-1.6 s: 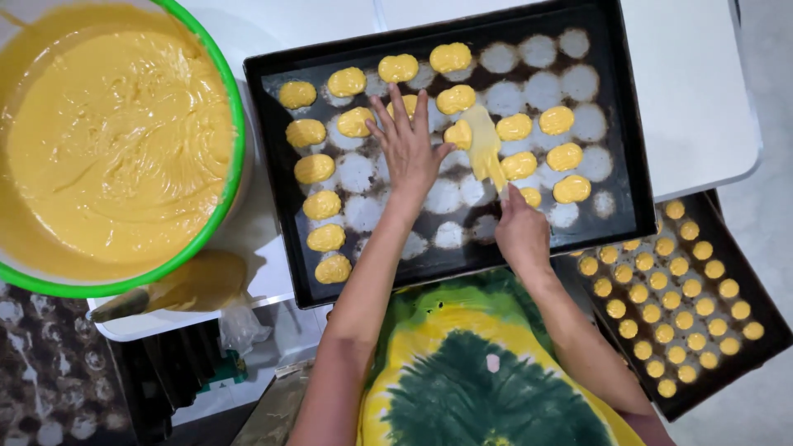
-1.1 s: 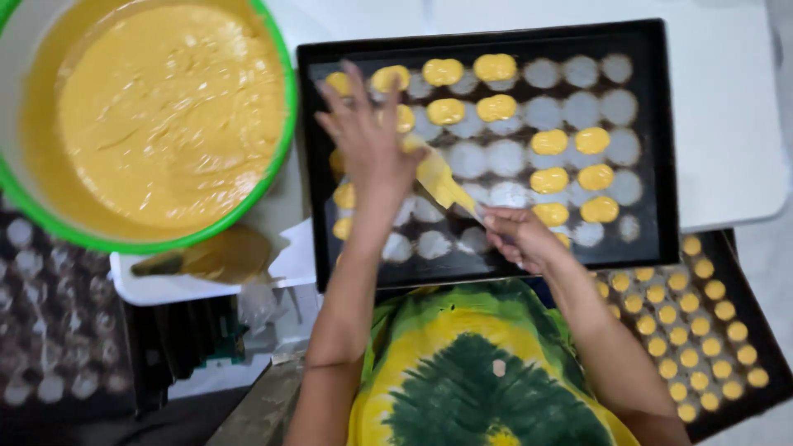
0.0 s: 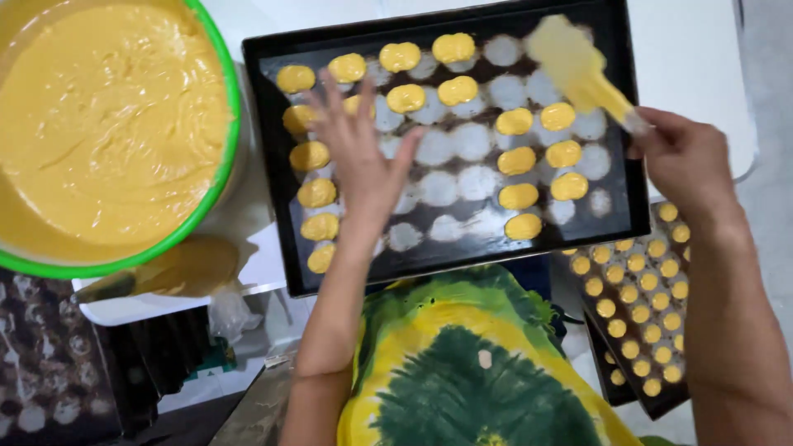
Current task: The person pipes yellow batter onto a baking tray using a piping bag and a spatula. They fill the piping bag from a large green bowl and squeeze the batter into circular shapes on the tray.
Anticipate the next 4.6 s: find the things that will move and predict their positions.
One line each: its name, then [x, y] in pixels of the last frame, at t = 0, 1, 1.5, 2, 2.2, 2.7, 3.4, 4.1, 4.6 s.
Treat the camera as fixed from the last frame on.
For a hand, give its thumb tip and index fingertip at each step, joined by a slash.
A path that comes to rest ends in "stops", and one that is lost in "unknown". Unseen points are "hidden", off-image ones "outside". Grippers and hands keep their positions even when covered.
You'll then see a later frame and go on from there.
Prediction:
batter-coated plastic spatula: [592, 84] [621, 227] [583, 224] [439, 173] [264, 112] [315, 112] [594, 233] [660, 191] [638, 184]
left hand: [425, 126]/[365, 73] [508, 235]/[519, 169] [507, 235]/[527, 173] [392, 158]/[336, 58] [87, 130]/outside [128, 175]/outside [411, 145]/[353, 96] [558, 198]/[560, 133] [555, 199]/[574, 136]
right hand: [628, 138]/[624, 123] [665, 218]/[672, 215] [626, 212]/[615, 211] [478, 175]/[468, 174] [347, 132]/[330, 108] [393, 95]/[357, 94] [630, 214]/[623, 218] [706, 181]/[718, 180] [690, 170]/[675, 174]

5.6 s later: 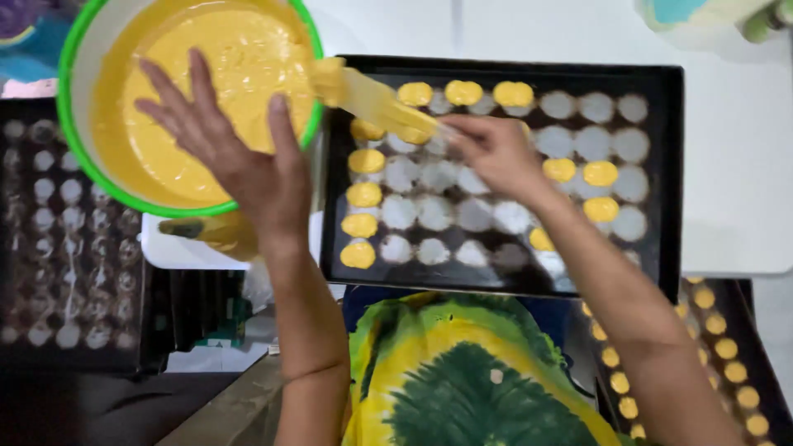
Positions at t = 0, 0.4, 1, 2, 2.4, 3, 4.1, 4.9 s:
batter-coated plastic spatula: [396, 115] [356, 118] [640, 253] [510, 226] [306, 111] [593, 190] [662, 250] [591, 242]
left hand: [270, 90]/[185, 57] [233, 125]/[167, 101] [544, 203]/[526, 153] [481, 203]/[498, 134] [214, 104]/[111, 89] [385, 126]/[329, 83] [447, 169]/[417, 125] [447, 173]/[418, 129]
right hand: [450, 140]/[439, 121] [435, 142]/[388, 120] [697, 257]/[695, 262] [549, 237]/[540, 228] [372, 133]/[358, 114] [641, 213]/[635, 200] [722, 257]/[721, 261] [648, 253]/[633, 249]

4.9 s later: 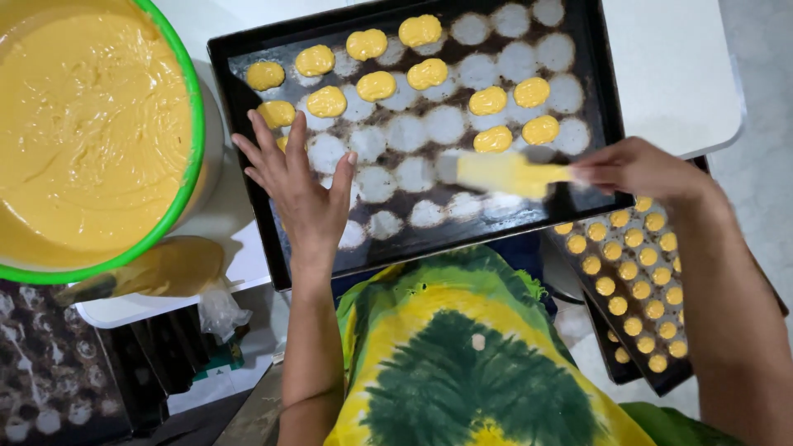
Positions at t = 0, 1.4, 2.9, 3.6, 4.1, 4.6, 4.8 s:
batter-coated plastic spatula: [528, 175] [465, 191] [582, 126] [506, 124] [402, 169] [174, 146] [254, 132]
left hand: [352, 152]/[301, 114] [439, 169]/[432, 99] [188, 81]/[49, 111] [478, 116]/[446, 56] [372, 119]/[311, 54] [65, 174]/outside [96, 172]/[7, 182]
right hand: [583, 171]/[571, 170] [499, 213]/[494, 202] [591, 165]/[595, 158] [527, 167]/[528, 151] [442, 187]/[431, 181] [273, 160]/[210, 142] [354, 133]/[294, 126]

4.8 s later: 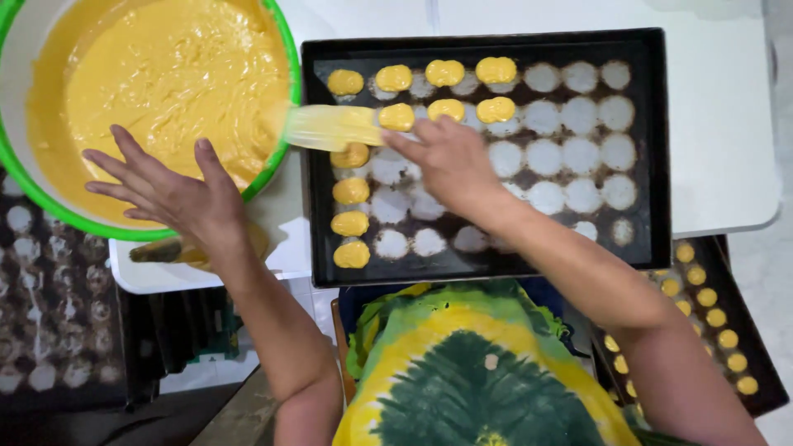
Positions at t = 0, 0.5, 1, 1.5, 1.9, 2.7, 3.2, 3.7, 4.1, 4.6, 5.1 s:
batter-coated plastic spatula: [347, 129] [647, 155] [585, 150] [556, 75] [252, 104] [275, 144] stops
left hand: [198, 137]/[113, 131] [236, 131]/[146, 122] [236, 134]/[137, 127] [83, 123]/outside [23, 107]/outside [31, 173]/outside [43, 189]/outside [13, 199]/outside [66, 180]/[52, 201] outside [153, 183]/outside
right hand: [439, 147]/[385, 130] [659, 187]/[660, 185] [627, 167]/[620, 167] [599, 96]/[597, 114] [316, 66]/[279, 77] [281, 215]/[269, 184] [342, 267]/[311, 233] [367, 278]/[340, 251] [366, 296]/[339, 273] [383, 292]/[364, 265] [475, 231]/[463, 207]

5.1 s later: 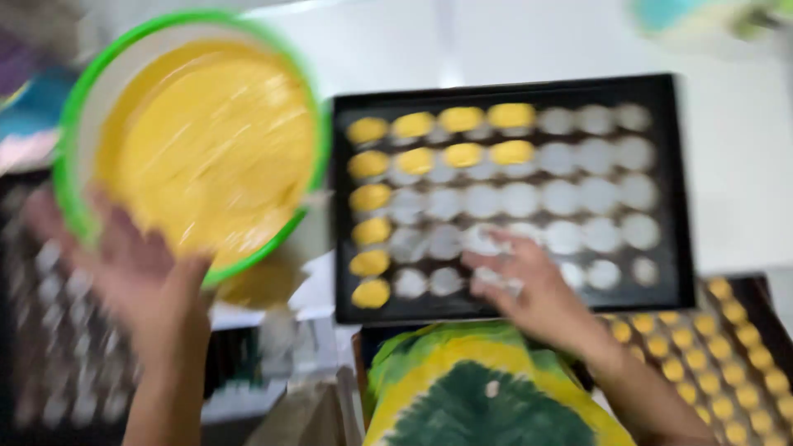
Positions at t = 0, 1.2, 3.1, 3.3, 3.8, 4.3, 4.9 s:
piping bag of yellow batter: [258, 282] [258, 282] [258, 282] [258, 282] [258, 282] [258, 282] [252, 298]
white paper tissue: hidden outside [591, 278] [556, 396] outside [253, 441] [194, 311]
left hand: [198, 250]/[79, 202] [494, 221]/[477, 182] [588, 279]/[574, 218] [547, 370]/[490, 257] outside [263, 416]/[243, 411] [180, 323]/[173, 302]

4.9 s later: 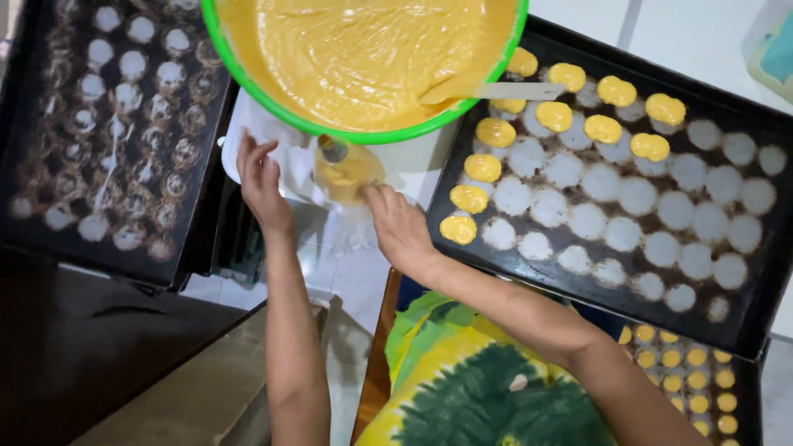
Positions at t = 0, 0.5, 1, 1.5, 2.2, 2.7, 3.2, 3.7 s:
piping bag of yellow batter: [348, 176] [348, 174] [479, 262] outside outside outside outside outside
white paper tissue: [290, 164] [286, 135] [286, 135] hidden hidden hidden hidden hidden
left hand: [283, 166]/[275, 143] [355, 167]/[325, 138] [428, 280]/[428, 166] outside outside outside outside outside
right hand: [381, 210]/[364, 192] [360, 225]/[357, 223] [616, 359]/[588, 291] outside unknown

